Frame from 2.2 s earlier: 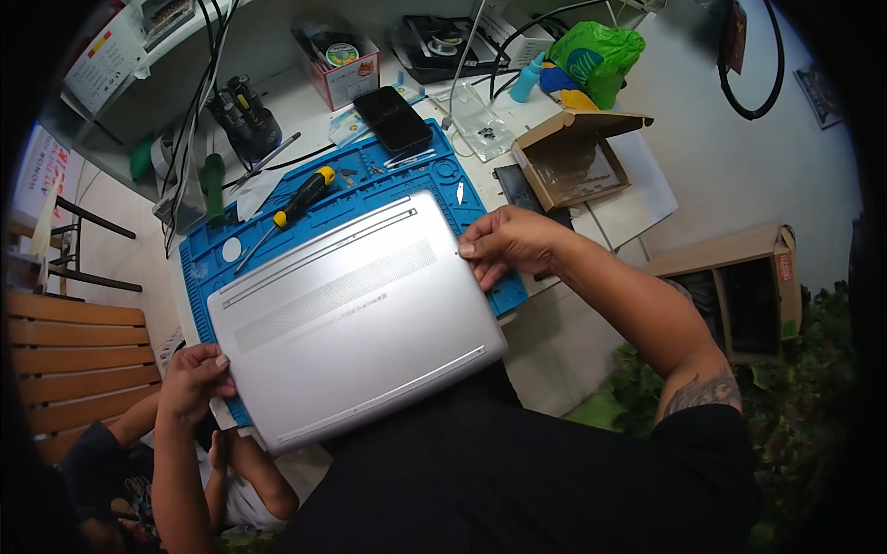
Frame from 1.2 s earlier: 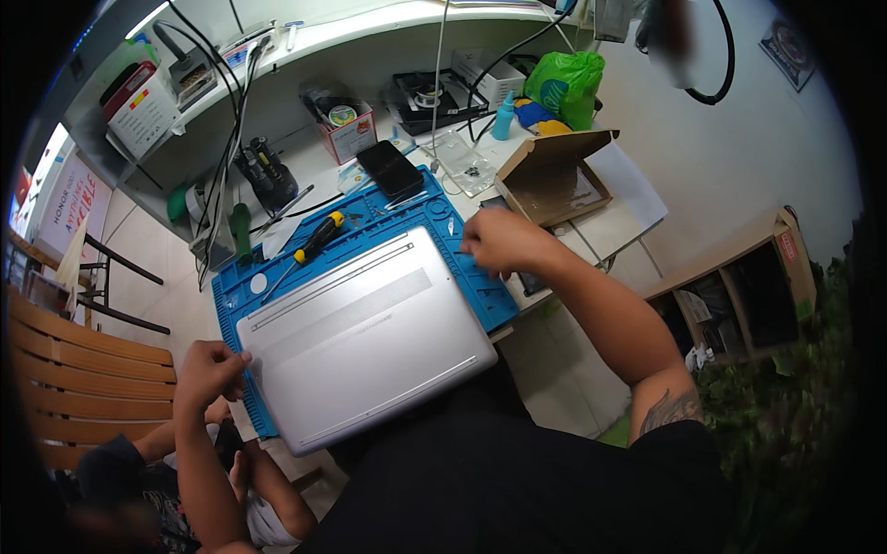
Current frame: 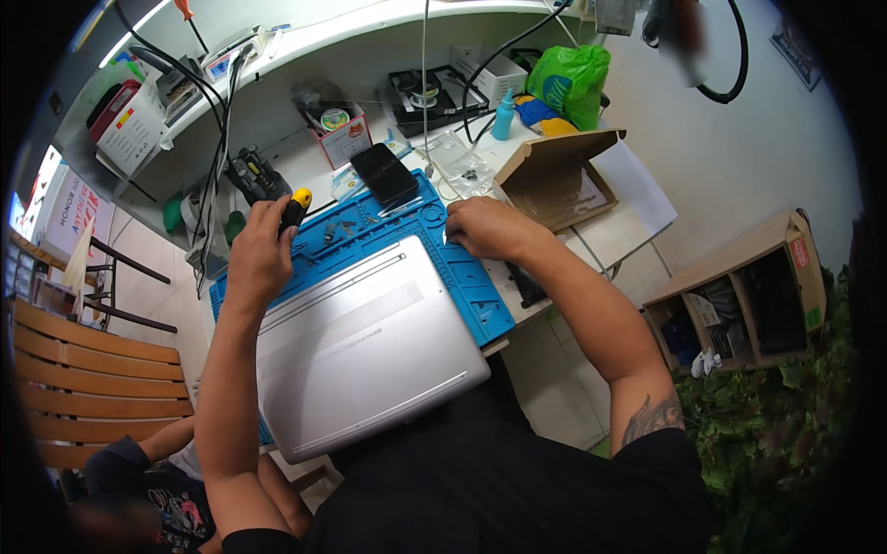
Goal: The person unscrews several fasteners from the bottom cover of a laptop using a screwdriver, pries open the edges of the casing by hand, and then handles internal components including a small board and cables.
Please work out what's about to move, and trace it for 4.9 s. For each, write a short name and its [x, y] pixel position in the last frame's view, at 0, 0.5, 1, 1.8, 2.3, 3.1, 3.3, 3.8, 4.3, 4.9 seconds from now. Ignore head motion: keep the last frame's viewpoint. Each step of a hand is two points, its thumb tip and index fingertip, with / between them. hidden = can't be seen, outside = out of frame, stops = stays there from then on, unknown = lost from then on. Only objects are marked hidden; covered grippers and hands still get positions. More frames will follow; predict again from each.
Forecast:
yellow and black screwdriver: [290, 217] [274, 212] [259, 215] [216, 231] [180, 249] [227, 276] [230, 275] [400, 235] stops
left hand: [291, 229]/[288, 197] [275, 226]/[270, 189] [263, 232]/[254, 193] [224, 250]/[210, 214] [193, 264]/[171, 231] [230, 296]/[193, 249] [242, 295]/[194, 243] [417, 252]/[374, 175] [418, 251]/[382, 182] [419, 253]/[383, 185]
right hand: [457, 239]/[452, 237] [444, 211]/[442, 210] [449, 213]/[448, 211] [447, 213]/[448, 209] [447, 221]/[455, 215] [448, 291]/[448, 285] [459, 294]/[452, 287] [478, 310]/[464, 299] [486, 314]/[470, 299] [494, 302]/[473, 287]

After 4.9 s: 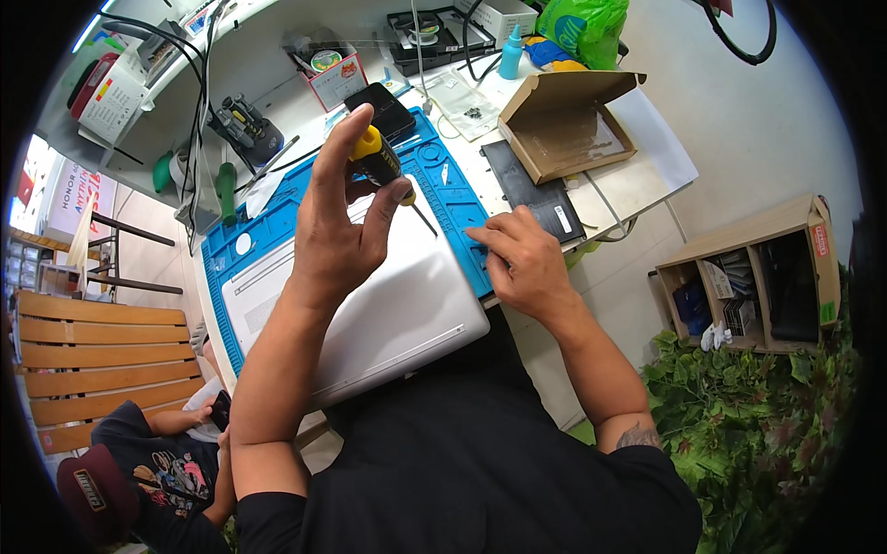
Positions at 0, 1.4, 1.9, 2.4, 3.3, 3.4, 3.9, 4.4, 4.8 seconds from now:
yellow and black screwdriver: [384, 169] [436, 187] [415, 224] [426, 208] [200, 261] [200, 268] [165, 333] [160, 417] [162, 428]
left hand: [408, 191]/[363, 114] [430, 162]/[442, 144] [408, 177]/[406, 178] [423, 185]/[429, 152] [210, 260]/[148, 228] [208, 265]/[147, 236] [166, 328]/[119, 323] [157, 413]/[123, 417] [158, 426]/[126, 430]
right hand: [497, 249]/[473, 231] [476, 232]/[466, 222] [472, 231]/[461, 222] [486, 200]/[478, 190] [453, 174]/[462, 173] [453, 172]/[462, 171] [403, 177]/[404, 170] [260, 333]/[253, 333] [260, 330]/[254, 328]

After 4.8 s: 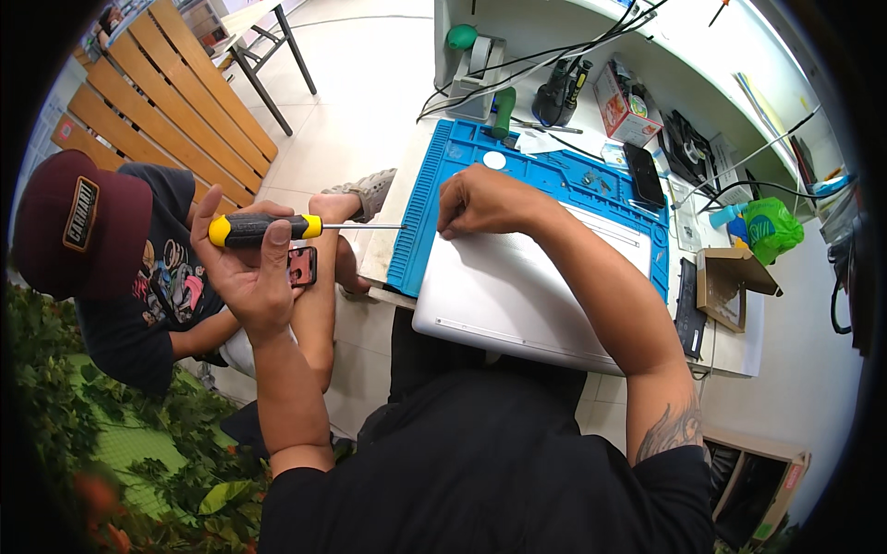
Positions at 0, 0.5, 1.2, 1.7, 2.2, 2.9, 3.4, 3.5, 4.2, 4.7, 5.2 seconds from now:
yellow and black screwdriver: [283, 229] [293, 225] [369, 187] [394, 181] [435, 180] [437, 181] [442, 176] [436, 184] [433, 184] [389, 150] [384, 154]
left hand: [285, 222]/[221, 189] [295, 218]/[231, 179] [388, 183]/[341, 127] [422, 187]/[393, 128] [442, 155]/[456, 133] [443, 152]/[458, 134] [451, 168]/[472, 143] [448, 165]/[468, 137] [449, 174]/[457, 146] [394, 128]/[409, 90] [398, 140]/[394, 87]
right hand: [451, 235]/[444, 229] [452, 236]/[442, 229] [464, 243]/[458, 233] [460, 245]/[447, 227] [460, 246]/[449, 225] [463, 245]/[451, 228] [474, 248]/[457, 230] [472, 246]/[455, 229] [484, 252]/[465, 235] [457, 316]/[465, 297] [469, 345]/[470, 300]

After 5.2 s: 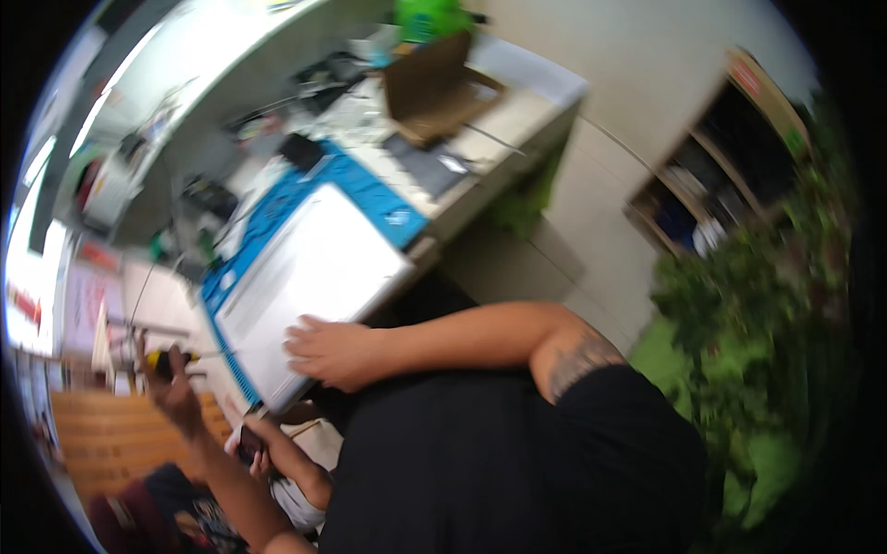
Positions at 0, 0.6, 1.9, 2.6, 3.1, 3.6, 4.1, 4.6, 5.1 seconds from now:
yellow and black screwdriver: [176, 360] [182, 365] [151, 390] [202, 437] [196, 423] [199, 424] [201, 430] [199, 435] [203, 441]
left hand: [171, 348]/[145, 332] [186, 344]/[149, 338] [152, 383]/[123, 392] [185, 427]/[159, 426] [186, 413]/[157, 415] [191, 418]/[164, 418] [192, 423]/[167, 425] [190, 429]/[165, 430] [193, 435]/[167, 434]
right hand: [332, 384]/[294, 363] [367, 347]/[334, 331] [385, 271]/[362, 253] [365, 157]/[362, 155] [365, 165]/[372, 159] [371, 159]/[374, 152] stops

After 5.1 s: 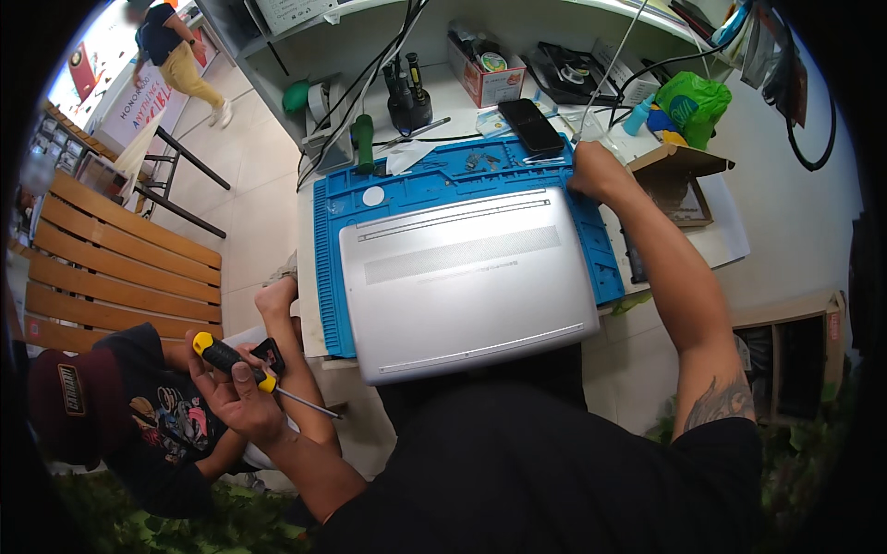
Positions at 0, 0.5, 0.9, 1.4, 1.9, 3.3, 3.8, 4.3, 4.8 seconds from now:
yellow and black screwdriver: [247, 370] [248, 372] [240, 378] [241, 388] [240, 379] [308, 204] [304, 200] [321, 192] [327, 197]
left hand: [238, 361]/[192, 335] [234, 363]/[201, 340] [233, 371]/[187, 344] [241, 383]/[194, 356] [244, 375]/[195, 346] [339, 203]/[272, 165] [334, 201]/[267, 163] [345, 197]/[321, 149] [328, 181]/[331, 164]
right hand: [577, 183]/[582, 174] [569, 186]/[585, 176] [554, 176]/[565, 175] [373, 235]/[376, 229] [374, 236]/[375, 230] [401, 237]/[393, 234] [399, 239]/[391, 235] [407, 243]/[399, 237] [568, 276]/[563, 264]

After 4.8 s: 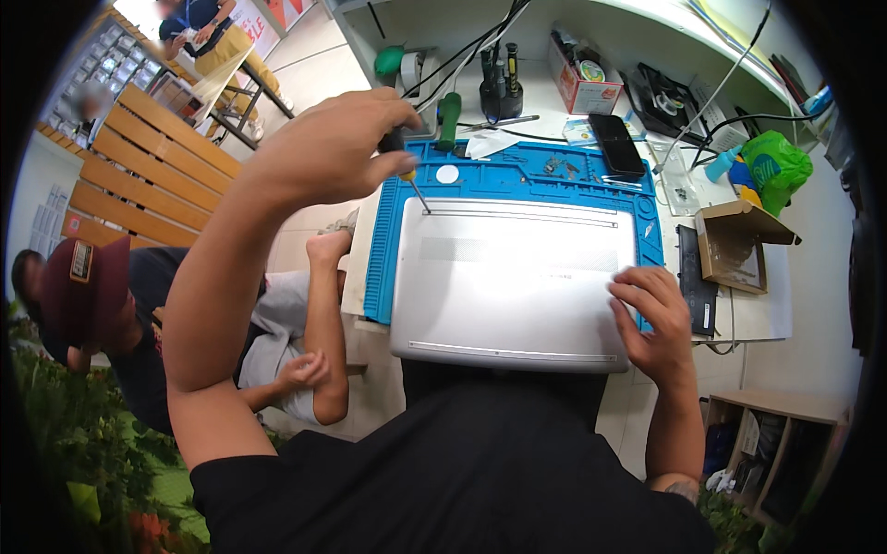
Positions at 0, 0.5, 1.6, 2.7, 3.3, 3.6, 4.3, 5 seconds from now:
silver laptop: [513, 285] [513, 285] [513, 285] [513, 285] [520, 282] [521, 284] [488, 217] [498, 241]
yellow and black screwdriver: [402, 163] [399, 170] [398, 158] [396, 168] [429, 155] [435, 163] stops
left hand: [406, 149]/[413, 133] [401, 152]/[390, 141] [405, 146]/[408, 120] [396, 148]/[395, 136] [430, 161]/[425, 148] [451, 204]/[442, 178] [422, 328]/[444, 278] [428, 340]/[462, 296]
right hand: [616, 305]/[615, 292] [644, 347]/[647, 337] [616, 358]/[630, 340] [615, 359]/[627, 341] [611, 356]/[625, 339] [608, 352]/[590, 350] [567, 398]/[544, 316] [519, 439]/[558, 255]

